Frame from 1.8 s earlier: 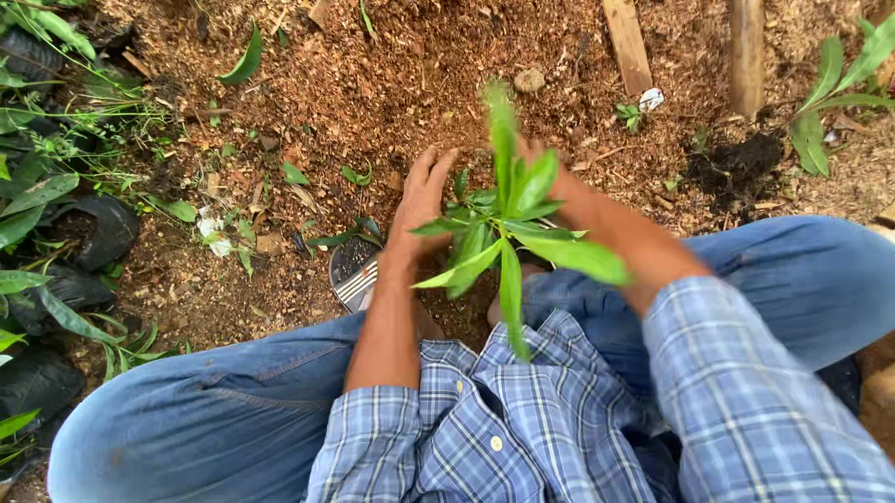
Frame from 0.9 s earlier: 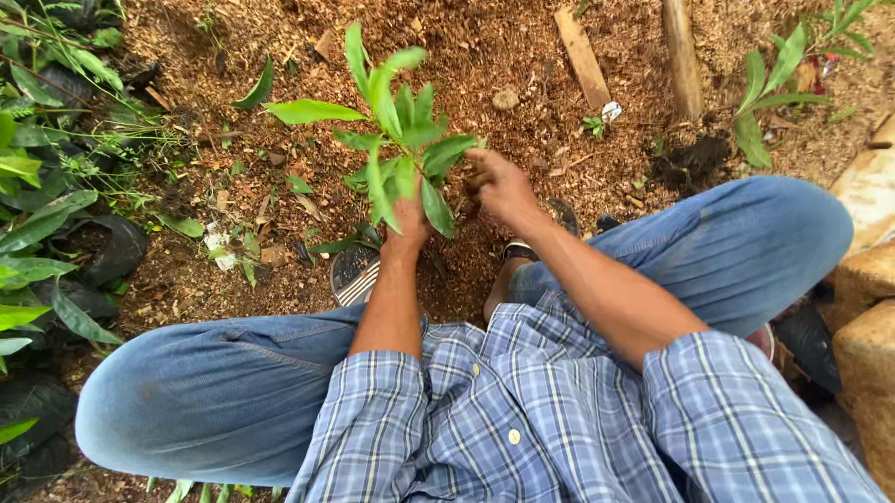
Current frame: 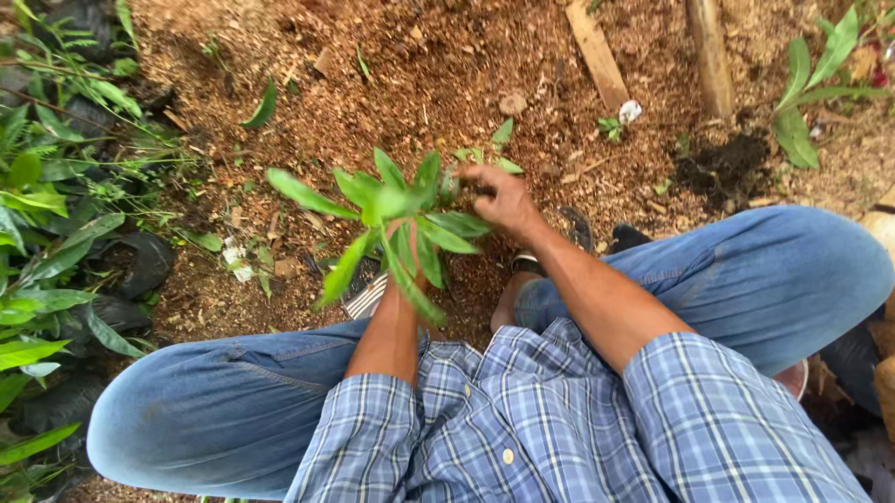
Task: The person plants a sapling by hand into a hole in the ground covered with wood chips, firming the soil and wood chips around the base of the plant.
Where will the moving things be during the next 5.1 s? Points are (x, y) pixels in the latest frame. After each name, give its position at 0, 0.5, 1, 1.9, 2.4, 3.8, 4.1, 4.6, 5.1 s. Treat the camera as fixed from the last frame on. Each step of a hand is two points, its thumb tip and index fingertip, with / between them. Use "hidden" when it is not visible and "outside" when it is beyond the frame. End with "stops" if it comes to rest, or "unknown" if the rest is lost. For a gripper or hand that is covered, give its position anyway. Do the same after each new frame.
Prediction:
green sapling in black planting bag: (410, 212) (417, 201) (458, 220) (482, 198) (480, 190) (477, 167) (495, 174) (500, 170) (431, 162)
left hand: (436, 225)/(422, 202) (445, 212)/(434, 194) (426, 197)/(415, 183) (420, 190)/(433, 171) (420, 214)/(429, 217) (425, 174)/(408, 166) (434, 179)/(440, 183) (477, 229)/(452, 179) (442, 195)/(442, 173)
right hand: (476, 202)/(463, 174) (491, 211)/(484, 195) (461, 211)/(459, 170) (455, 192)/(450, 163) (460, 195)/(447, 174) (464, 170)/(457, 167) (470, 172)/(461, 170) (487, 185)/(477, 190) (489, 178)/(480, 168)

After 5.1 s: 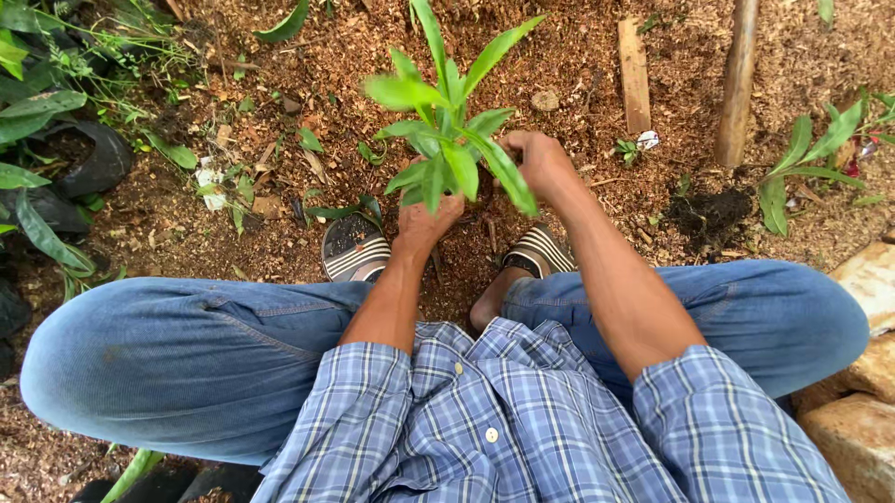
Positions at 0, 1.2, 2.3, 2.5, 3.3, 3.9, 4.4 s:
green sapling in black planting bag: (447, 145) (429, 160) (432, 144) (459, 152) (466, 150) (453, 158) (448, 153)
left hand: (449, 182)/(456, 159) (450, 186)/(450, 168) (440, 181)/(443, 162) (457, 191)/(456, 177) (459, 178)/(437, 155) (427, 174)/(428, 177) (409, 145)/(430, 141)
right hand: (504, 178)/(496, 165) (465, 161)/(446, 127) (493, 132)/(477, 85) (493, 175)/(487, 150) (489, 150)/(492, 130) (489, 199)/(474, 184) (460, 179)/(455, 172)

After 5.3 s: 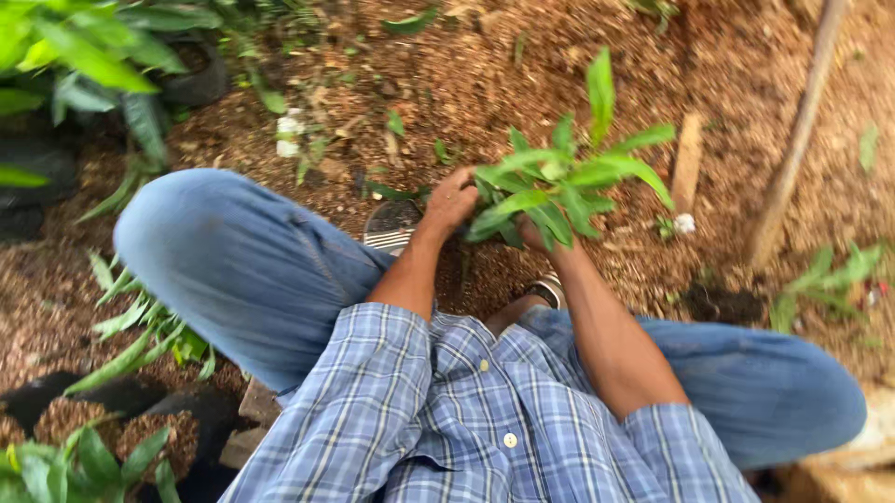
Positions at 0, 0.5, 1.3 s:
green sapling in black planting bag: (529, 187) (507, 169) outside
left hand: (480, 186)/(487, 169) (482, 160)/(450, 143) outside
right hand: (538, 170)/(520, 173) (503, 150)/(479, 162) (505, 118)/(507, 118)

